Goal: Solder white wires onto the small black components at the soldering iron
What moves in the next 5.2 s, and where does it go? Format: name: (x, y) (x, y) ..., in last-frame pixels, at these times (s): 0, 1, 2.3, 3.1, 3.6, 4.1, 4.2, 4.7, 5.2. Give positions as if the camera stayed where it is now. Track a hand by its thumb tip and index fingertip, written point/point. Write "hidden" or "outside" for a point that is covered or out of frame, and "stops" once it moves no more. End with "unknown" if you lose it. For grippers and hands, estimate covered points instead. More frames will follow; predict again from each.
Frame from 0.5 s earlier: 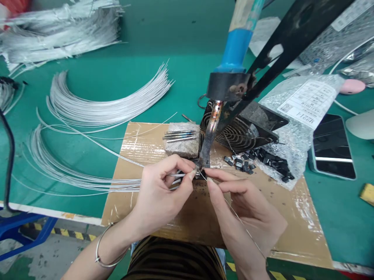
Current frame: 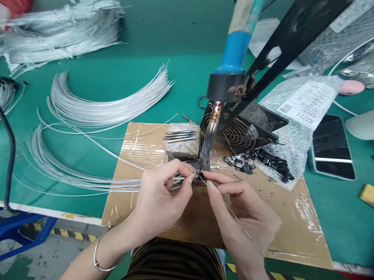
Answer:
thin solder wire: (237, 219) (274, 207) (274, 210) (223, 223) (228, 232) (237, 210) (234, 214) (235, 212) (230, 218)
pair of white wires: hidden (101, 132) (76, 146) (99, 173) (105, 168) stops
left hand: (188, 176)/(192, 185) (154, 119)/(156, 123) (142, 172)/(135, 181) (171, 202)/(163, 214) (192, 205)/(190, 217) (194, 200)/(190, 209) (195, 199)/(191, 208) (196, 198)/(189, 203) (196, 197)/(190, 205)
right hand: (209, 186)/(211, 197) (253, 183)/(259, 190) (262, 190)/(253, 194) (189, 208)/(194, 222) (197, 204)/(197, 221) (241, 194)/(209, 197) (215, 198)/(201, 203) (210, 197)/(204, 202) (200, 202)/(194, 197)

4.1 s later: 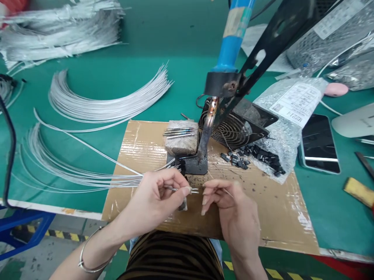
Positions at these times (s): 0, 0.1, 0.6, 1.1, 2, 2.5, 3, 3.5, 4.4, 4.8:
thin solder wire: (233, 199) (230, 203) (231, 201) (226, 206) (226, 204) (226, 204) (227, 203) (227, 202) (224, 205) (224, 206)
left hand: (193, 190)/(189, 199) (193, 190)/(190, 199) (194, 189)/(188, 194) (195, 188)/(189, 196) (192, 191)/(185, 200) (192, 189)/(185, 198) (192, 190)/(185, 198) (196, 189)/(186, 197) (190, 184)/(184, 190) (189, 186)/(186, 193)
right hand: (237, 185)/(207, 189) (212, 189)/(200, 195) (207, 188)/(202, 193) (198, 193)/(193, 188) (199, 192)/(194, 196) (199, 192)/(193, 196) (199, 189)/(192, 192) (200, 189)/(193, 194) (203, 188)/(194, 186) (196, 192)/(193, 191)

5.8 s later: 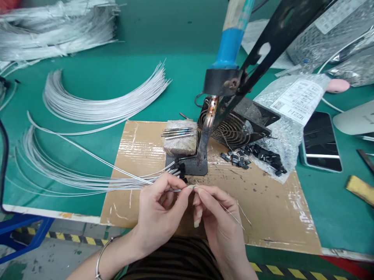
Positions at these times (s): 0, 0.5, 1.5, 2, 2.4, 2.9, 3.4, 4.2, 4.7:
thin solder wire: (225, 208) (255, 201) (253, 208) (235, 213) (234, 213) (238, 213) (234, 211) (234, 202) (235, 199)
pair of white wires: (106, 162) (102, 164) (104, 162) (107, 162) (108, 162) (108, 161) (110, 157) (111, 151) (111, 151)
small black component: hidden (225, 156) (218, 183) (198, 192) (198, 193) (201, 189) (201, 176) (199, 165) (199, 165)
left hand: (188, 188)/(186, 196) (186, 189)/(188, 193) (189, 189)/(189, 196) (194, 194)/(193, 202) (193, 194)/(193, 202) (195, 189)/(195, 197) (195, 177)/(194, 182) (193, 166)/(192, 170) (193, 165)/(193, 167)
right hand: (199, 190)/(194, 194) (226, 162)/(224, 160) (217, 181)/(220, 179) (201, 190)/(200, 190) (200, 190)/(198, 190) (217, 189)/(201, 181) (225, 190)/(225, 210) (211, 179)/(216, 190) (211, 176)/(216, 189)

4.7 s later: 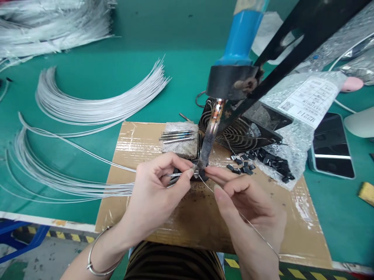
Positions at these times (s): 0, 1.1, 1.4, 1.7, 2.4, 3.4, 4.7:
left hand: (194, 174)/(193, 177) (194, 174)/(194, 179) (193, 174)/(193, 180) (194, 175)/(192, 181) stops
right hand: (214, 186)/(219, 203) (215, 185)/(219, 204) (214, 185)/(218, 204) (213, 185)/(217, 203) (212, 186)/(216, 201) (209, 187)/(213, 201) (208, 188)/(211, 201)

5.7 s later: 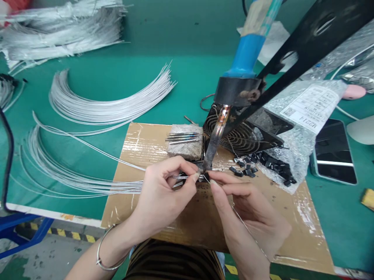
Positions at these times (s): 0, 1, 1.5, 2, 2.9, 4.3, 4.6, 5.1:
thin solder wire: (240, 219) (257, 214) (284, 217) (279, 211) (284, 220) (228, 226) (243, 217) (234, 226)
small black component: (205, 178) (189, 185) hidden hidden hidden hidden hidden hidden
pair of white wires: hidden hidden hidden (108, 126) (79, 152) (104, 172) (109, 172) (109, 171)
left hand: (197, 177)/(197, 184) (181, 179)/(190, 187) (162, 162)/(167, 164) (142, 114)/(142, 117) (143, 170)/(138, 179) (193, 202)/(193, 214) (197, 197)/(192, 207) (198, 197)/(192, 206)
right hand: (211, 186)/(214, 197) (232, 184)/(234, 195) (258, 185)/(265, 194) (256, 183)/(262, 193) (266, 190)/(256, 196) (198, 204)/(199, 221) (238, 193)/(218, 201) (202, 202)/(197, 196)

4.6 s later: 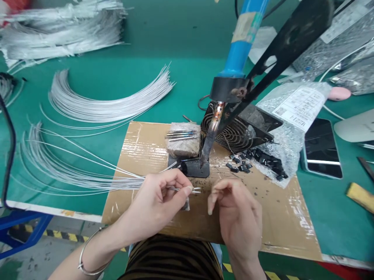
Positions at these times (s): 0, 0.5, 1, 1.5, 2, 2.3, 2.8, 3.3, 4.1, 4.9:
thin solder wire: (237, 206) (229, 214) (228, 210) (229, 208) (229, 207) (229, 207) (230, 206) (231, 206) (228, 208) (230, 205)
right hand: (233, 185)/(214, 193) (199, 194)/(195, 189) (200, 196)/(195, 195) (201, 194)/(195, 198) (202, 190)/(195, 194) (203, 189)/(196, 194) (202, 190)/(196, 197) (203, 189)/(198, 196) (203, 189)/(196, 189) (203, 191)/(200, 197)

